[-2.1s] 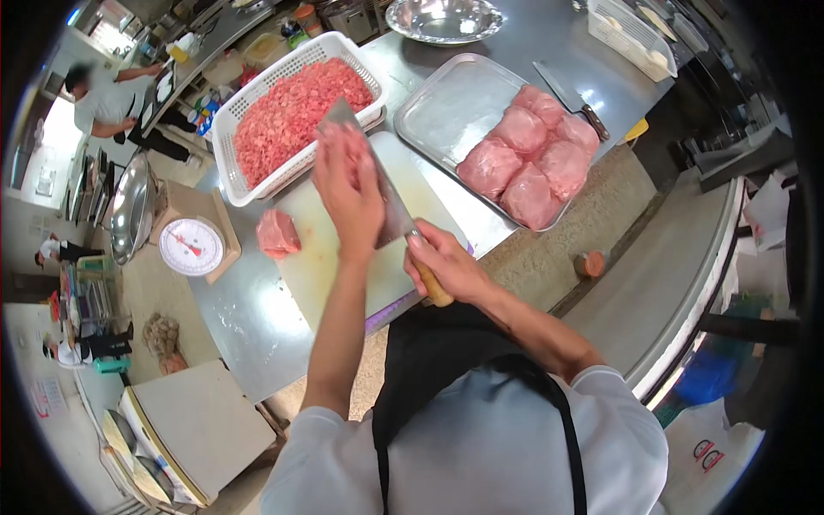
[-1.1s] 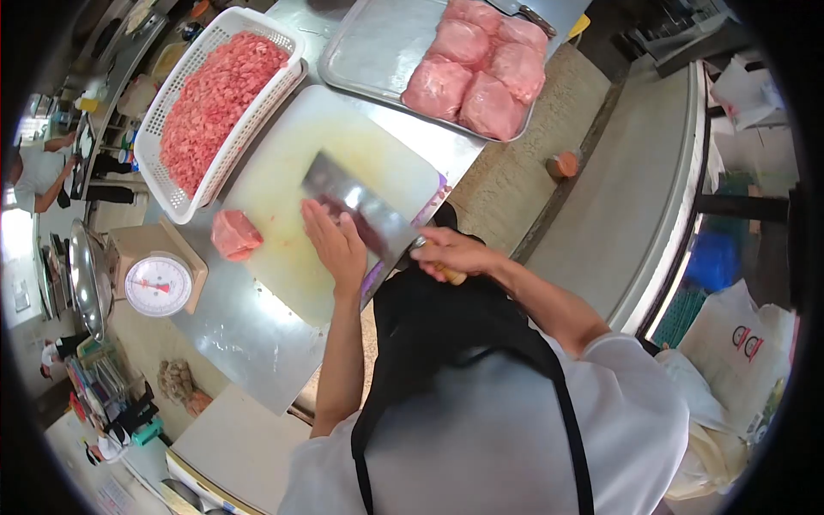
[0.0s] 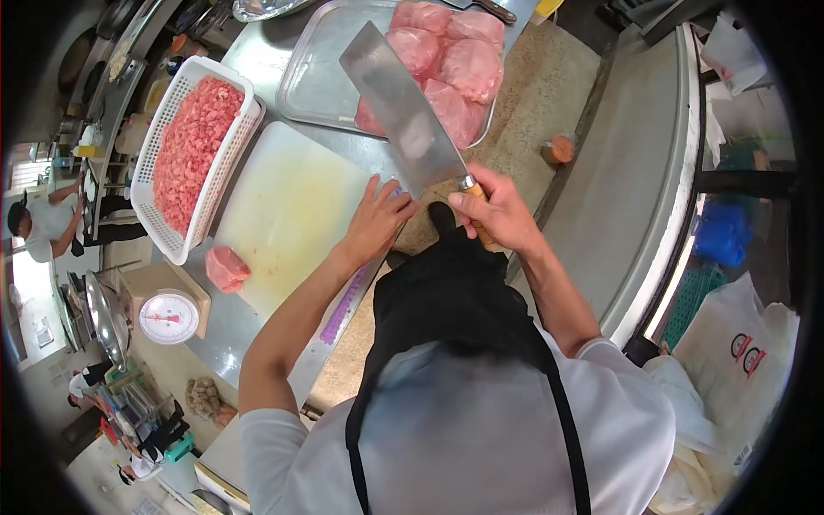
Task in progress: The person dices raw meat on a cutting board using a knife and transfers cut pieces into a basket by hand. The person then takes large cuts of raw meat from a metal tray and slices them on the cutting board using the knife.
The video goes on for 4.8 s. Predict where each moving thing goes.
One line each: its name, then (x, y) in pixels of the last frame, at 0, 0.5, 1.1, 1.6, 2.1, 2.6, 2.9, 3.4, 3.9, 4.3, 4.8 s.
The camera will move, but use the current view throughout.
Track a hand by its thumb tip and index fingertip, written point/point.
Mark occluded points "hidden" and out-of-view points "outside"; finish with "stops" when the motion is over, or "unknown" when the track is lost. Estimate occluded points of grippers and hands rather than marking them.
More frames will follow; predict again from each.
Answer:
cleaver with wooden handle: (409, 118) (416, 89) (330, 201) (303, 202) (302, 202) (305, 232) (304, 234) (279, 233) (268, 234) (273, 230) (263, 236)
thick slice of raw meat: (224, 267) (224, 267) (224, 267) (225, 260) (246, 244) (315, 237) (316, 236) (313, 235) (309, 227) stops
left hand: (396, 222)/(415, 203) (371, 173)/(369, 167) (216, 266)/(204, 265) (232, 256)/(209, 254) (244, 239)/(231, 240) (295, 243)/(287, 229) (296, 243)/(283, 226) (296, 244)/(285, 233) (299, 239)/(286, 235) (295, 249)/(289, 241) (296, 248)/(288, 238)
right hand: (450, 197)/(442, 185) (459, 170)/(451, 156) (387, 232)/(381, 213) (361, 231)/(355, 212) (353, 221)/(368, 216) (364, 249)/(374, 238) (353, 256)/(366, 243) (322, 255)/(337, 240) (310, 260)/(323, 244) (318, 255)/(331, 237) (304, 260)/(321, 245)

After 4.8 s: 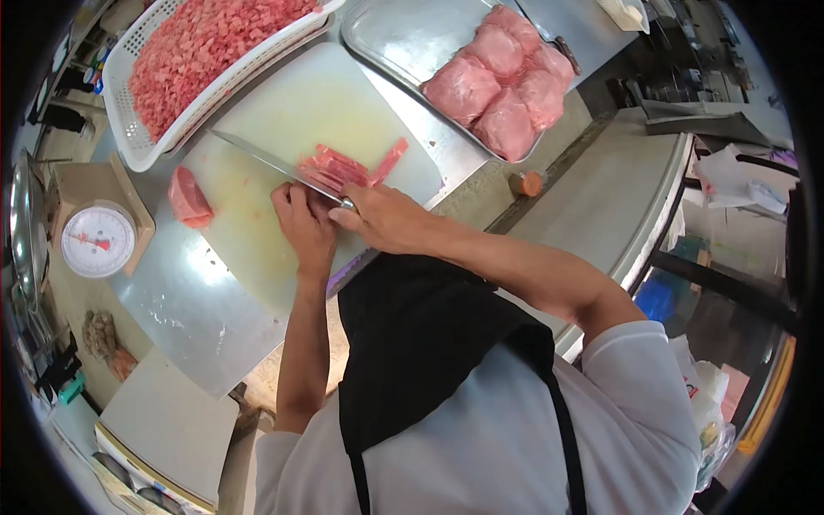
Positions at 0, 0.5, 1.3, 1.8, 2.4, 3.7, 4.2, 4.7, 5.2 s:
cleaver with wooden handle: (286, 167) (304, 177) (296, 176) (308, 196) (415, 136) (382, 157) (354, 152) (339, 146) (324, 153)
thick slice of raw meat: (332, 175) (331, 180) (329, 180) (329, 177) (331, 178) (340, 164) stops
left hand: (313, 195)/(307, 180) (310, 201)/(306, 187) (308, 203)/(308, 194) (311, 206)/(311, 201) (314, 191)/(285, 175) (332, 163)/(316, 153) (331, 158)/(322, 157) (327, 160)/(321, 158) (316, 170)/(312, 159)
right hand: (338, 216)/(355, 203) (364, 228)/(374, 210) (352, 224)/(362, 210) (369, 242)/(379, 225) (442, 213)/(442, 205) (449, 204)/(449, 203) (414, 193)/(420, 198) (394, 192)/(417, 209) (379, 198)/(383, 184)

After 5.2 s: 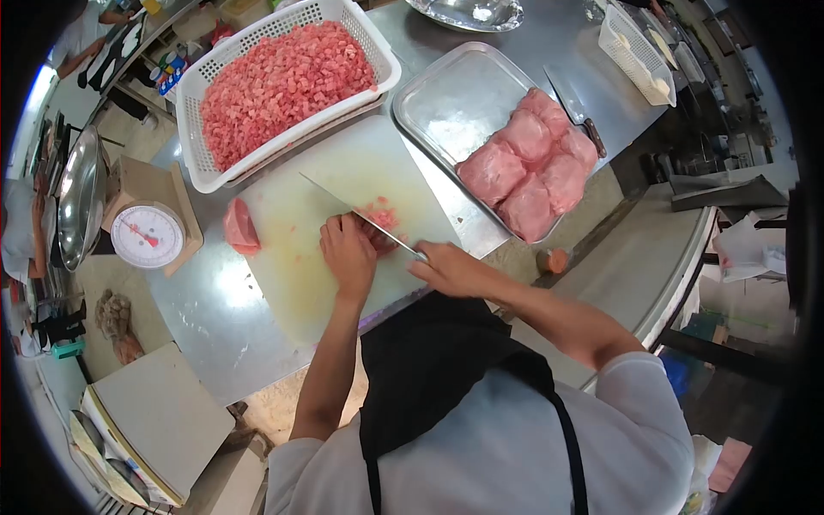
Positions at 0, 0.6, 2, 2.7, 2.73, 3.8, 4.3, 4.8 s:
cleaver with wooden handle: (366, 218) (374, 215) (373, 224) (333, 208) (335, 208) (349, 237) (342, 244) (341, 250)
left hand: (356, 229)/(354, 219) (379, 247)/(348, 216) (358, 225)/(355, 220) (349, 233)/(347, 226) (348, 233)/(346, 226) (338, 246)/(337, 238) (335, 251)/(335, 244) (336, 254)/(337, 250)
right hand: (406, 264)/(411, 251) (418, 266)/(423, 251) (410, 275)/(421, 279) (375, 253)/(384, 246) (379, 253)/(388, 247) (400, 282)/(416, 280) (393, 287)/(409, 282) (389, 291)/(404, 287)

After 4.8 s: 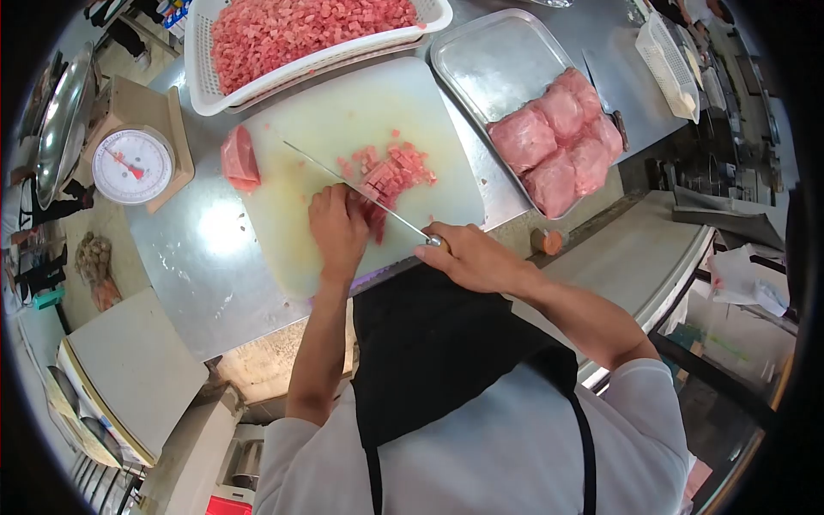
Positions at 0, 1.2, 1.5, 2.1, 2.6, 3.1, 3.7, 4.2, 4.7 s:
cleaver with wooden handle: (362, 193) (333, 188) (330, 199) (335, 209) (335, 217) (322, 212) (333, 230) (359, 242) (463, 230)
left hand: (350, 198)/(351, 194) (352, 220)/(350, 210) (352, 224)/(350, 213) (356, 239)/(353, 232) (354, 242)/(354, 235) (354, 250)/(354, 241) (356, 259)/(356, 251) (339, 220)/(322, 211) (346, 190)/(322, 158)
right hand: (415, 246)/(427, 243) (385, 236)/(399, 236) (384, 248)/(398, 243) (392, 261)/(411, 258) (388, 268)/(403, 263) (374, 259)/(387, 256) (385, 274)/(406, 280) (420, 289)/(423, 269) (525, 283)/(528, 258)

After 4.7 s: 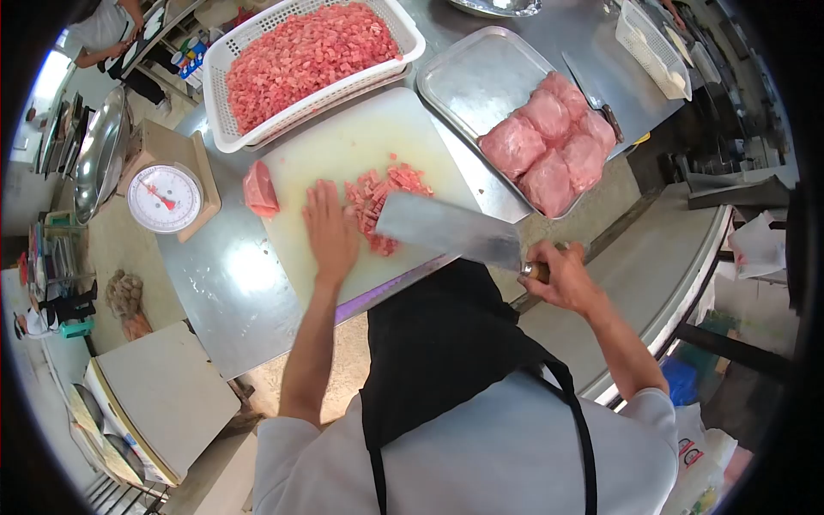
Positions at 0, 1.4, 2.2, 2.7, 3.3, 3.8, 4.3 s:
cleaver with wooden handle: (460, 234) (426, 158) (461, 186) (420, 208) (467, 194) (493, 175) (449, 166)
thick slice of raw meat: (380, 198) (397, 110) hidden hidden hidden hidden hidden
left hand: (353, 210)/(330, 183) (413, 125)/(382, 86) (394, 208)/(375, 173) (400, 165)/(374, 143) (397, 60)/(390, 40) (404, 150)/(398, 125) (386, 188)/(421, 178)
right hand: (526, 278)/(526, 253) (443, 219)/(437, 228) (483, 246)/(476, 242) (435, 258)/(430, 256) (474, 258)/(472, 258) (499, 252)/(494, 241) (487, 229)/(472, 227)

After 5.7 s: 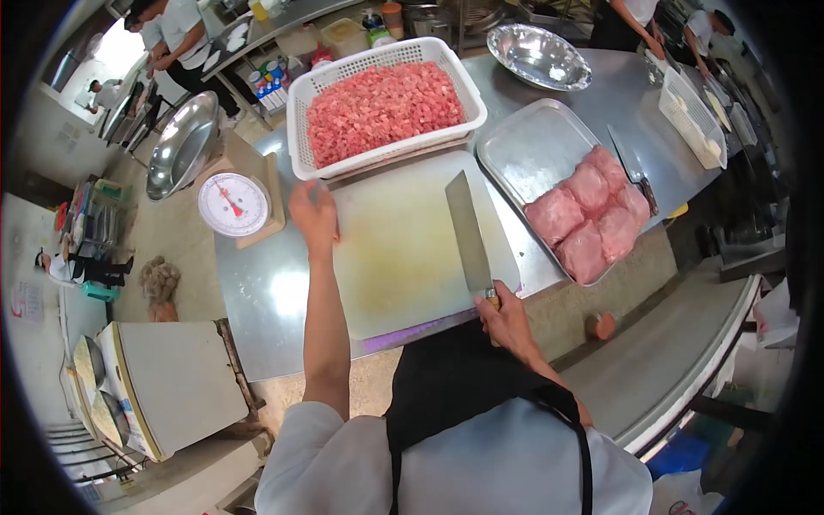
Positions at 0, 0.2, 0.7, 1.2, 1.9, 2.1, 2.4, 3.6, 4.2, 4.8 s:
cleaver with wooden handle: (470, 238) (460, 233) (462, 233) (450, 247) (452, 262) (448, 260) (436, 252) (428, 254) (424, 253) (416, 247)
wedge-shaped slice of raw meat: (324, 216) (328, 210) (404, 241) (430, 259) stops
left hand: (327, 188)/(315, 185) (334, 212)/(315, 208) (403, 262)/(408, 238) (420, 254)/(410, 242) (418, 256)/(419, 242) (416, 255)/(419, 243) (416, 255)/(418, 242) (414, 255)/(415, 246) (414, 254)/(414, 248) (413, 258)/(415, 256)
right hand: (479, 298)/(482, 295) (474, 294)/(477, 287) (483, 290)/(483, 289) (490, 287)/(490, 287) (495, 311)/(493, 299) (492, 310)/(492, 302) (473, 297)/(479, 293) (467, 305)/(477, 301) (454, 298)/(464, 292) (446, 289)/(456, 283)

